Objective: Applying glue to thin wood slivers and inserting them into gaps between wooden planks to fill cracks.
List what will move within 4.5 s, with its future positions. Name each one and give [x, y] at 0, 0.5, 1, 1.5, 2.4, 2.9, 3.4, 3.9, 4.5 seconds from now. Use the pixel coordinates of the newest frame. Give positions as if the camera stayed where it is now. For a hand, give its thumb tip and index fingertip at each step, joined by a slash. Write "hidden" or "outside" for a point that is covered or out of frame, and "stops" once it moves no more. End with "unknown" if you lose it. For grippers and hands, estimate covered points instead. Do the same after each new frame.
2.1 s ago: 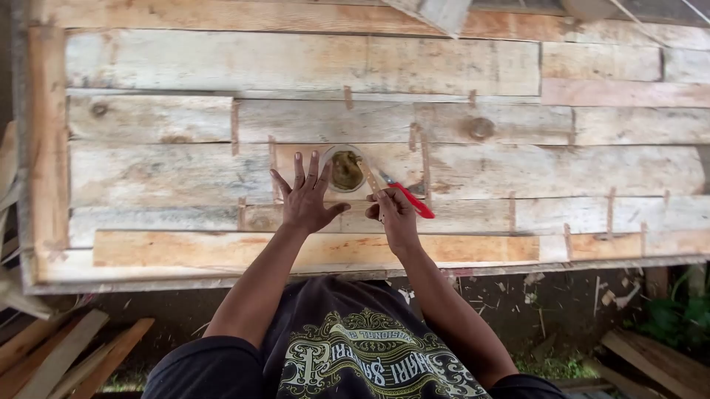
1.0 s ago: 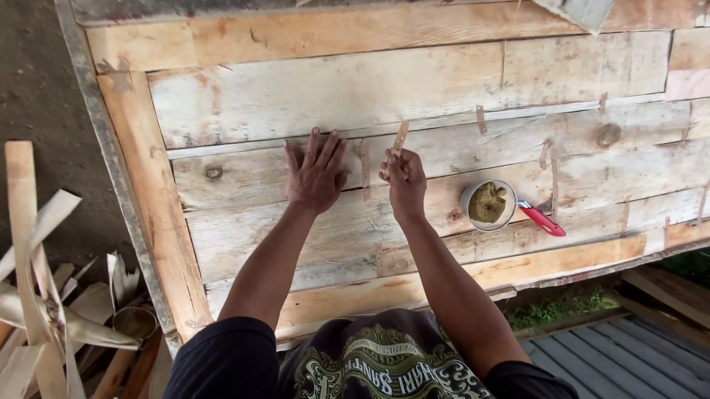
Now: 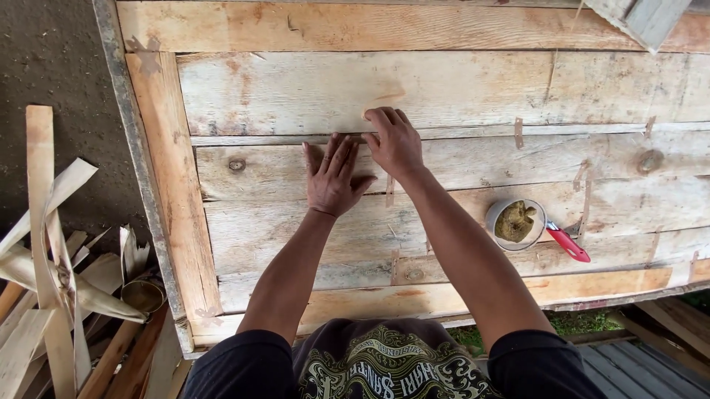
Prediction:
thin tan perforated strip: [367, 114] [358, 110] [357, 105] [361, 101] [358, 102] [374, 88] [373, 141] [367, 154] [369, 167]
left hand: [374, 174]/[359, 143] [375, 173]/[359, 142] [375, 174]/[359, 140] [376, 174]/[359, 141] [374, 174]/[357, 140] [373, 172]/[359, 136] [362, 166]/[356, 136] [359, 160]/[358, 139] [360, 162]/[378, 139]
right hand: [365, 135]/[368, 118] [362, 136]/[363, 119] [363, 137]/[363, 117] [365, 133]/[366, 113] [364, 134]/[362, 116] [369, 116]/[377, 105] [382, 160]/[373, 167] [373, 177]/[366, 185] [371, 176]/[365, 186]

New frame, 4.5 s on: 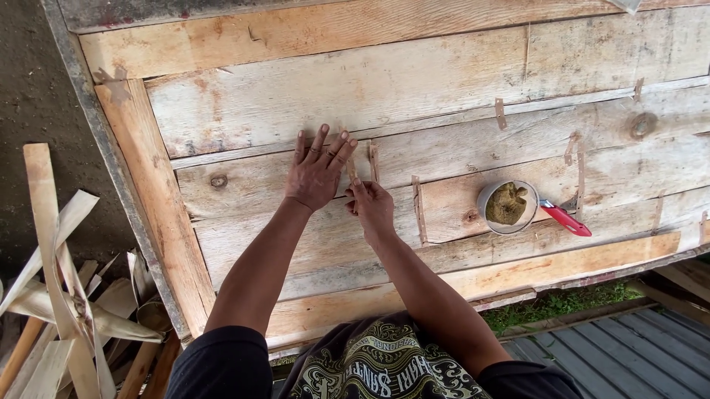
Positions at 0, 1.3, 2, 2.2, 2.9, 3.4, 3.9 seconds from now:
thin tan perforated strip: [352, 168] [398, 172] [356, 76] [367, 64] [485, 166] [521, 208] [524, 208]
left hand: [342, 164]/[356, 140] [356, 181]/[357, 140] [359, 190]/[362, 152] [361, 191]/[364, 150] [379, 171]/[383, 158] [497, 243]/[509, 210] [515, 256]/[526, 214]
right hand: [355, 177]/[351, 187] [399, 184]/[395, 189] [339, 148]/[363, 100] [339, 133]/[370, 88] [478, 196]/[477, 188] [535, 224]/[533, 223] [531, 224]/[538, 226]

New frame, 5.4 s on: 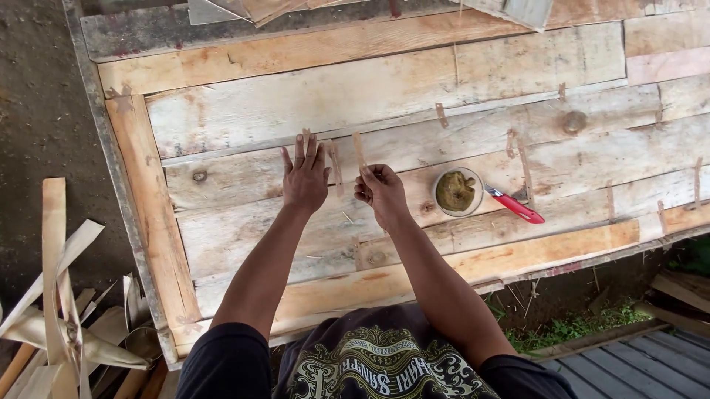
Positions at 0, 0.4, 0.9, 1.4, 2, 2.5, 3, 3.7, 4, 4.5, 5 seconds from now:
thin tan perforated strip: [359, 152] [332, 144] [335, 150] [332, 154] [335, 153] [342, 122] [350, 91] [364, 93] [378, 121] hidden hidden
left hand: [329, 168]/[323, 143] [327, 156]/[325, 128] [327, 155]/[336, 128] [328, 151]/[336, 128] [335, 142]/[329, 113] [337, 148]/[312, 108] [340, 153]/[312, 109] [326, 141]/[314, 106] [340, 153]/[320, 106] [333, 150]/[317, 105] [330, 147]/[314, 104]
right hand: [363, 169]/[365, 172] [336, 152]/[337, 157] [335, 154]/[336, 159] [335, 154]/[335, 159] [332, 157]/[336, 163] [341, 139]/[360, 97] [335, 124]/[351, 88] [347, 107]/[367, 78] [362, 138]/[386, 109] [344, 164]/[365, 134] [332, 155]/[346, 116]

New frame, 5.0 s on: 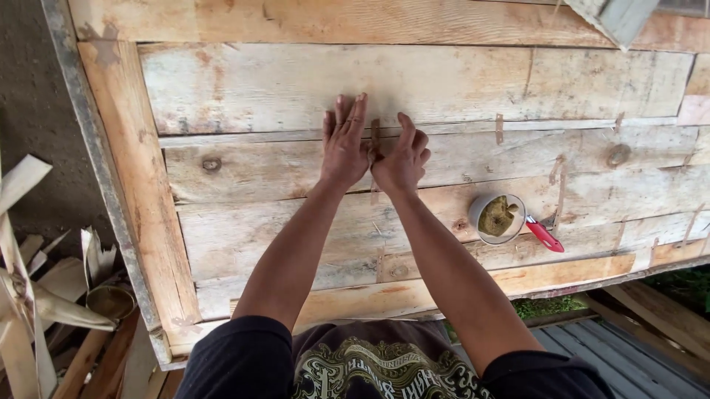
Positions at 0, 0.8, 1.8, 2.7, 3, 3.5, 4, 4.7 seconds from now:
thin tan perforated strip: hidden [431, 132] [513, 242] [539, 205] [461, 174] [414, 161] stops
small lump of olive-brown putty: hidden hidden hidden [507, 215] [373, 162] [366, 147] [360, 143] [365, 150]
left hand: [369, 145]/[364, 94] [362, 138]/[365, 94] [487, 231]/[493, 219] [522, 223]/[519, 221] [376, 170]/[375, 164] [365, 151]/[365, 152] [361, 146]/[362, 149] [362, 156]/[365, 153]
right hand: [374, 158]/[400, 116] [410, 143]/[444, 116] [512, 242]/[511, 241] [542, 205]/[544, 204] [461, 180]/[462, 176] [414, 165]/[414, 164] stops

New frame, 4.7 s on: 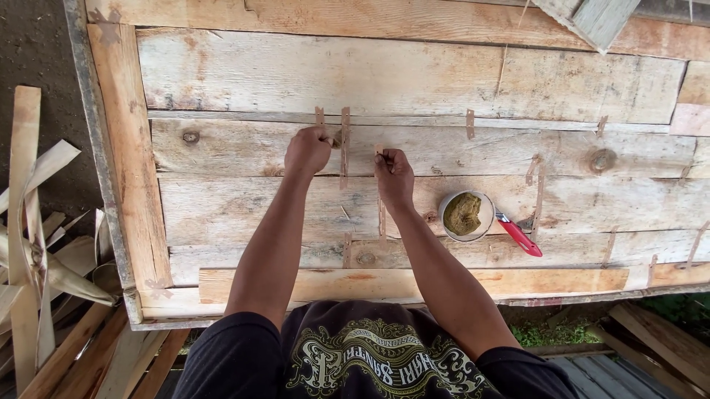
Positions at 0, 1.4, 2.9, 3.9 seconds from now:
thin tan perforated strip: [379, 152] [366, 114] [362, 111] [384, 174]
small lump of olive-brown putty: [336, 140] [290, 117] [290, 117] hidden
left hand: [329, 142]/[334, 141] [346, 161]/[335, 115] [346, 165]/[334, 115] [305, 122]/[304, 112]
right hand: [378, 156]/[379, 156] [346, 130]/[368, 117] [343, 124]/[365, 116] [382, 181]/[384, 182]

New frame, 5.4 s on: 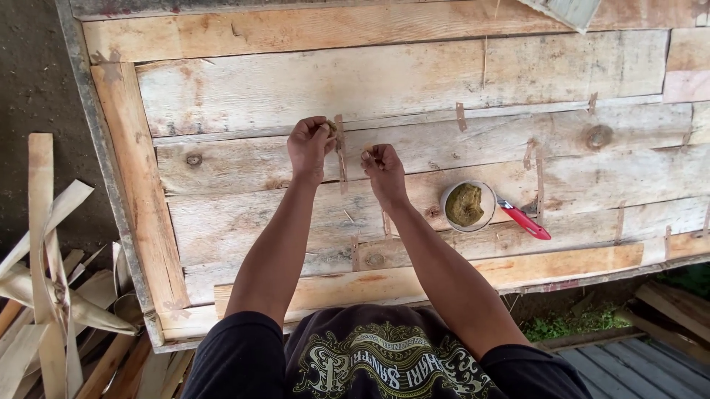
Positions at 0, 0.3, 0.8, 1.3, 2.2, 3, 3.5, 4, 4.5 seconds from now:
thin tan perforated strip: [368, 151] [371, 151] [372, 150] [371, 150] [372, 151] [372, 152] [373, 153] [372, 153] [359, 133]
small lump of olive-brown putty: [331, 129] [339, 129] [338, 133] [336, 133] [334, 143] [336, 144] [338, 143] [335, 147] hidden
left hand: [326, 125]/[325, 119] [334, 128]/[336, 121] [332, 133]/[338, 124] [331, 134]/[335, 124] [328, 143]/[326, 139] [330, 148]/[336, 147] [333, 147]/[337, 146] [335, 150]/[338, 149] [273, 152]/[237, 123]
right hand: [364, 151]/[366, 153] [368, 154]/[371, 155] [369, 151]/[373, 152] [368, 153]/[371, 154] [368, 153]/[372, 156] [370, 154]/[373, 157] [370, 154]/[373, 157] [368, 156]/[371, 158] [351, 146]/[363, 137]

